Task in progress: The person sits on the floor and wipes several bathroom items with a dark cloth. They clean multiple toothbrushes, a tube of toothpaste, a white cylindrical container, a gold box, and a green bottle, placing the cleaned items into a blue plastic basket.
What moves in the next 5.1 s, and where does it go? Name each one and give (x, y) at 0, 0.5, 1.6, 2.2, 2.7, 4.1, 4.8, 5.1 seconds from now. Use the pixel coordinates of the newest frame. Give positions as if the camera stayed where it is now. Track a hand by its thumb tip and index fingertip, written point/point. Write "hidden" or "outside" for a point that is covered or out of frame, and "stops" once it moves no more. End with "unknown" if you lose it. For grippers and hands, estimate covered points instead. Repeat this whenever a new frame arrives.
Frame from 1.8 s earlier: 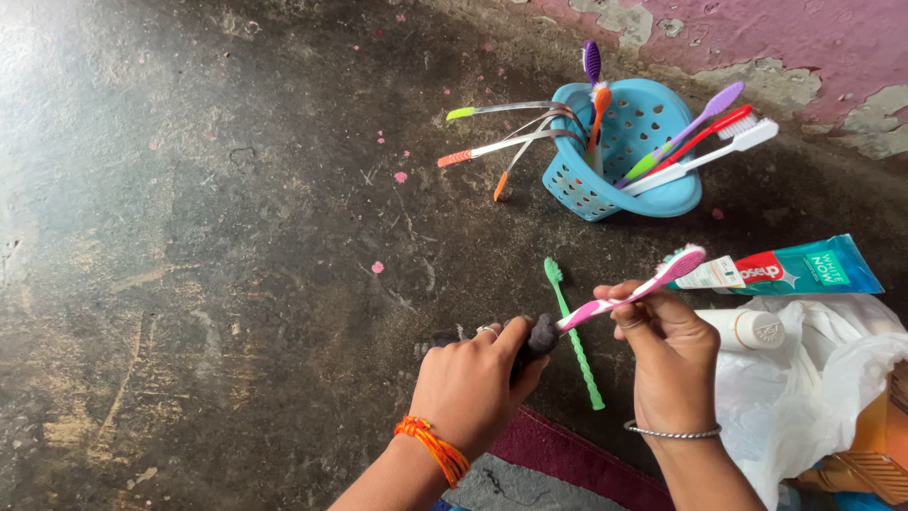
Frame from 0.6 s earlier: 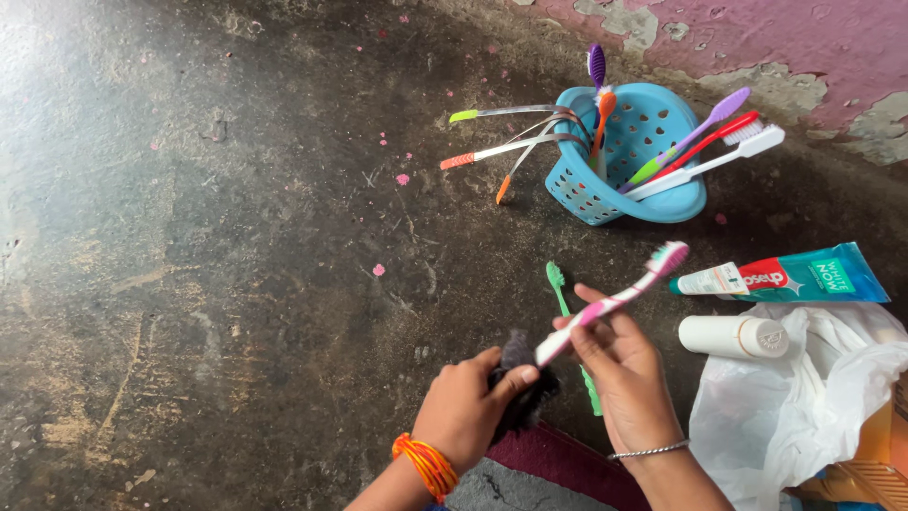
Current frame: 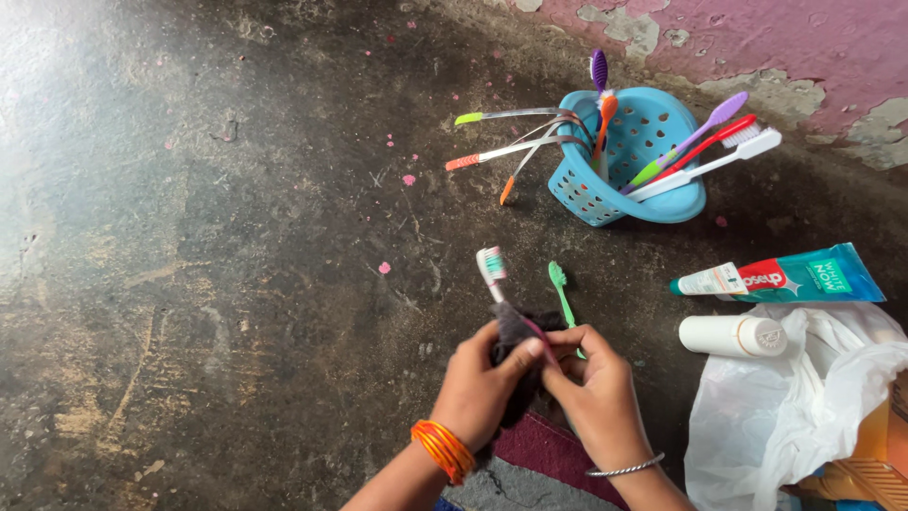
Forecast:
pink and white toothbrush: (528, 325) (509, 358) (507, 365) (523, 351) (511, 357) (519, 355) (514, 345) (557, 342)
dark cloth: (519, 348) (444, 320) (470, 315) (477, 320) (493, 326) (508, 332) (510, 334) (525, 344)
left hand: (535, 347)/(528, 343) (419, 278)/(452, 294) (466, 301)/(462, 315) (472, 307)/(485, 316) (493, 310)/(501, 323) (505, 327)/(511, 342) (519, 341)/(511, 334) (535, 368)/(515, 349)
right hand: (537, 363)/(541, 342) (527, 380)/(529, 376) (512, 399)/(514, 360) (525, 381)/(531, 354) (514, 386)/(518, 361) (527, 388)/(525, 362) (530, 383)/(541, 358) (554, 344)/(546, 338)

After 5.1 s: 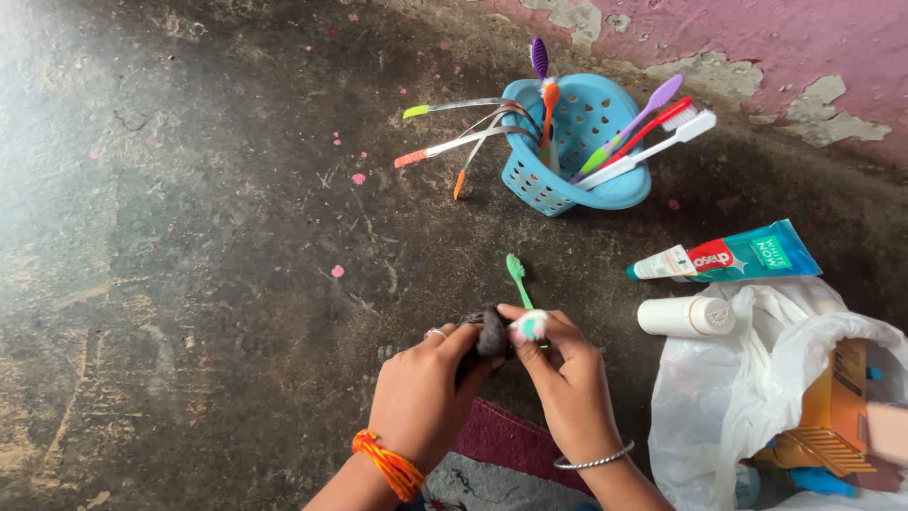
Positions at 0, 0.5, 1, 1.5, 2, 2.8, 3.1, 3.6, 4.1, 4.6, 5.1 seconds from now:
pink and white toothbrush: (521, 334) (504, 350) (521, 337) (618, 266) (671, 149) (654, 169) stops
green toothbrush: (526, 301) (526, 301) (526, 301) (526, 301) (526, 301) (541, 319) (483, 342) (471, 365) (456, 376) (465, 376) (466, 361)
dark cloth: (487, 338) (462, 349) (480, 345) (464, 332) (464, 340) (442, 343) (465, 342) (466, 340) (431, 324) (435, 326) (448, 337)
left hand: (496, 360)/(477, 343) (470, 382)/(462, 349) (491, 375)/(480, 350) (459, 360)/(452, 332) (464, 363)/(453, 331) (424, 320)/(429, 326) (470, 339)/(459, 329) (469, 334)/(471, 336) (428, 305)/(429, 316) (434, 309)/(436, 317) (449, 319)/(454, 336)
right hand: (515, 335)/(508, 330) (523, 338)/(515, 329) (510, 358)/(510, 346) (604, 287)/(601, 265) (642, 178)/(652, 161) (535, 337)/(554, 330) (495, 368)/(502, 356) (480, 374)/(481, 360) (477, 410)/(478, 399) (477, 408)/(475, 386) (480, 394)/(482, 366)

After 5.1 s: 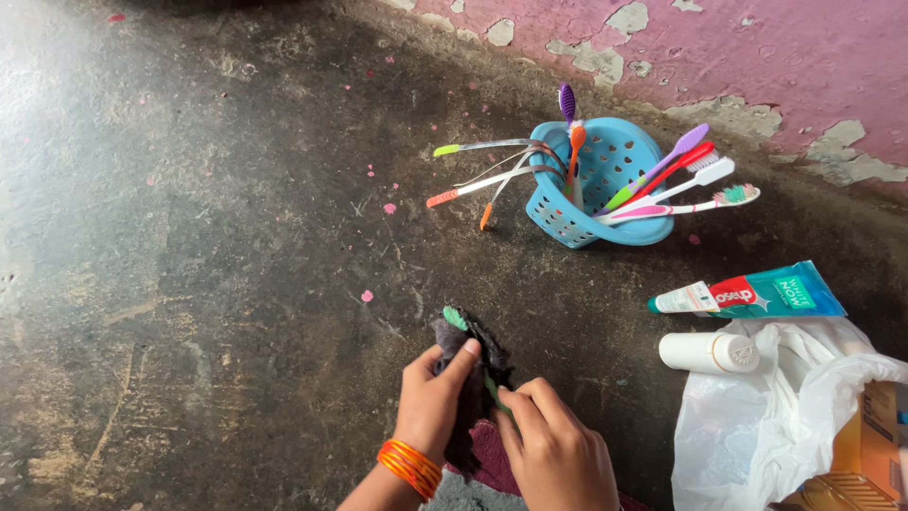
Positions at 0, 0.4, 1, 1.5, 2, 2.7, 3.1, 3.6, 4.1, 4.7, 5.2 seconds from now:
green toothbrush: (494, 389) (465, 354) (473, 347) (531, 331) (589, 334) (575, 347) (522, 338) (454, 308) (459, 344) (482, 370) (597, 299)
dark cloth: (471, 362) (452, 352) (470, 354) (512, 364) (524, 382) (511, 365) (502, 370) (475, 347) (427, 322) (438, 344) (410, 327)
left hand: (473, 344)/(477, 361) (439, 315)/(455, 329) (464, 330)/(473, 344) (521, 375)/(506, 365) (539, 395)/(529, 376) (519, 383)/(503, 378) (514, 370)/(506, 362) (483, 346)/(483, 345) (429, 303)/(431, 304) (441, 324)/(445, 325) (402, 306)/(406, 301)
right hand: (503, 421)/(505, 392) (490, 427)/(500, 373) (489, 436)/(494, 372) (534, 344)/(530, 323) (613, 316)/(595, 313) (591, 336)/(575, 329) (531, 359)/(530, 336) (502, 382)/(510, 375) (511, 413)/(522, 408) (504, 410)/(498, 375) (593, 327)/(587, 312)

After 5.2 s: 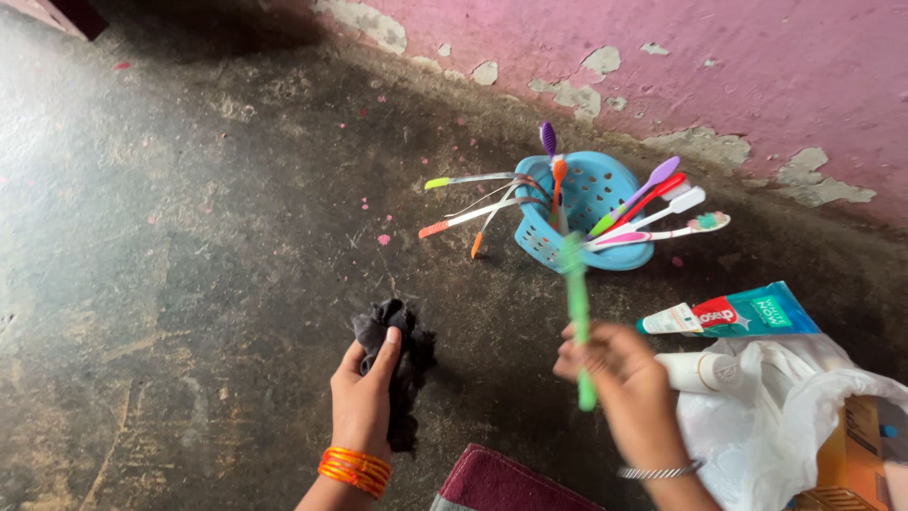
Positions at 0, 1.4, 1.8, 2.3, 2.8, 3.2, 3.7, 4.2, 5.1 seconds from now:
green toothbrush: (579, 322) (634, 182) stops
dark cloth: (400, 355) (418, 365) (419, 375) (427, 377) (449, 350) (475, 359) (502, 386) (469, 355) (497, 392)
small white and yellow tube with teal cap: (668, 321) (663, 310) (601, 321) (524, 334) (495, 372) (500, 395) (481, 370) (508, 389) (469, 376)
left hand: (391, 334)/(396, 329) (415, 351)/(417, 345) (417, 361)/(419, 358) (420, 369)/(415, 356) (457, 388)/(453, 359) (468, 398)/(472, 373) (499, 430)/(508, 400) (444, 397)/(464, 362) (488, 437)/(515, 398)
right hand: (577, 349)/(571, 334) (684, 319)/(704, 299) (565, 365)/(574, 354) (549, 369)/(553, 333) (513, 404)/(522, 378) (510, 426)/(518, 399) (527, 424)/(536, 403) (528, 419)/(533, 396) (541, 416)/(529, 427)

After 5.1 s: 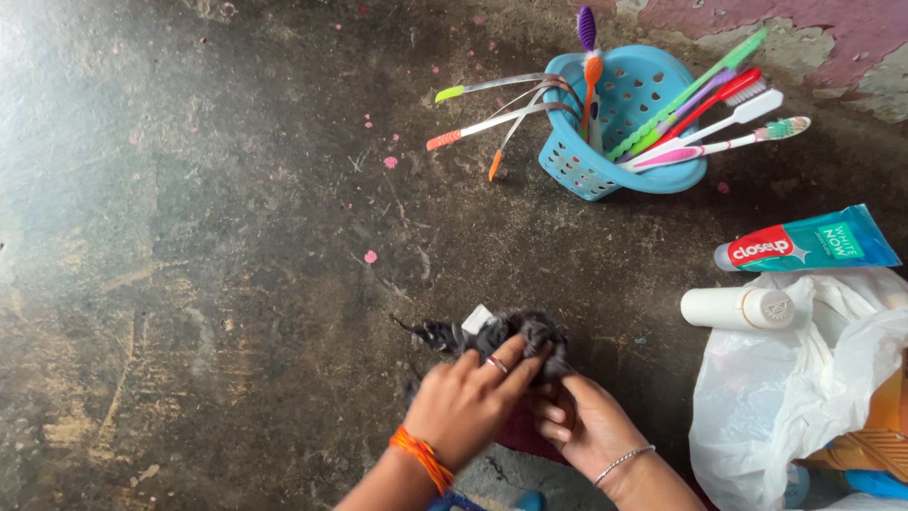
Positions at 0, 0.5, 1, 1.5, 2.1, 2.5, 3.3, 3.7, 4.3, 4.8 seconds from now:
dark cloth: (514, 343) (453, 307) (471, 315) (471, 323) (486, 344) (491, 374) (497, 374) (501, 377) (502, 353) (510, 345)
small white and yellow tube with teal cap: (485, 325) (522, 348) (502, 330) (498, 337) (510, 338) (512, 341) (515, 333) (518, 321) (533, 350) (567, 333)
left hand: (503, 390)/(534, 351) (441, 338)/(459, 304) (463, 294)/(481, 302) (451, 306)/(473, 318) (491, 315)/(501, 324) (496, 339)/(509, 350) (513, 334)/(520, 348) (518, 341)/(526, 341) (520, 373)/(501, 346) (536, 370)/(536, 340)
right hand: (560, 368)/(547, 378) (567, 359)/(562, 379) (527, 368)/(518, 355) (543, 363)/(521, 352) (532, 381)/(527, 364) (546, 369)/(535, 354) (538, 372)/(535, 363) (540, 366)/(540, 356) (543, 352)/(535, 349) (600, 331)/(583, 324)

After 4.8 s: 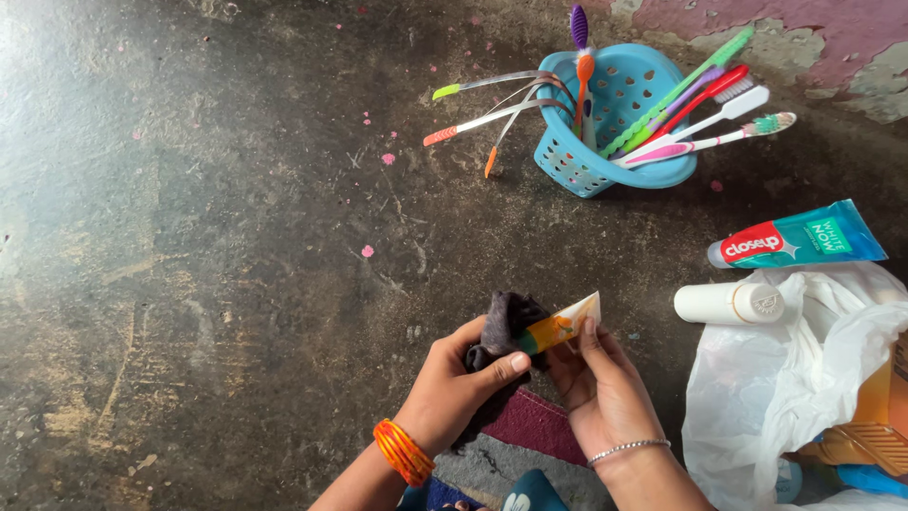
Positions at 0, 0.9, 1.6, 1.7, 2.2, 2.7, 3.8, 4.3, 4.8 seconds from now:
dark cloth: (502, 335) (514, 322) (484, 295) (498, 305) (477, 335) (529, 329) (486, 325) (484, 336) (445, 327)
small white and yellow tube with teal cap: (559, 325) (592, 316) (573, 317) (575, 312) (554, 331) (562, 348) (544, 352) (530, 357) (640, 255)
left hand: (527, 360)/(528, 331) (515, 365)/(520, 298) (468, 329)/(473, 263) (479, 366)/(506, 288) (459, 341)/(460, 318) (529, 376)/(527, 316) (496, 358)/(508, 311) (483, 363)/(476, 328) (443, 350)/(433, 309)
right hand: (591, 323)/(575, 316) (597, 321)/(587, 314) (580, 323)/(573, 307) (576, 321)/(578, 299) (563, 339)/(557, 317) (551, 355)/(553, 335) (534, 359)/(515, 341) (551, 364)/(528, 335) (711, 283)/(683, 261)

